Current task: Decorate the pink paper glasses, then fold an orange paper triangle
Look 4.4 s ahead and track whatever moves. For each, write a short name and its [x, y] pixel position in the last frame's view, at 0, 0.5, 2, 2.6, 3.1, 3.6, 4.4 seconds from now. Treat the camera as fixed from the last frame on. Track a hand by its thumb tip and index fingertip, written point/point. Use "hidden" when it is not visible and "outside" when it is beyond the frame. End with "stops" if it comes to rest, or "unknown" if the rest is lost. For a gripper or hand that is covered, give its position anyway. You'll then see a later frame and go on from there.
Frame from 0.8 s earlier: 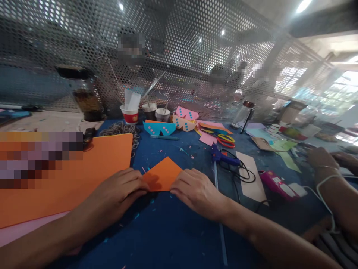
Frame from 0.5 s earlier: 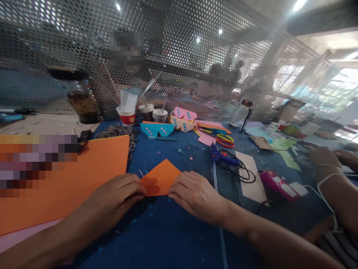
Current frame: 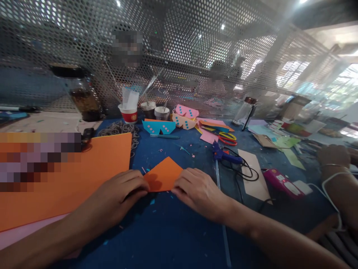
left hand: [146, 188]/[145, 194] [147, 187]/[145, 193] [147, 186]/[143, 193] [148, 188]/[142, 193] [133, 190]/[148, 190] unknown
right hand: [172, 188]/[176, 190] [173, 185]/[181, 187] [179, 184]/[184, 185] [177, 184]/[184, 183] [178, 183]/[184, 182] [182, 182]/[186, 183] [189, 182]/[188, 185]

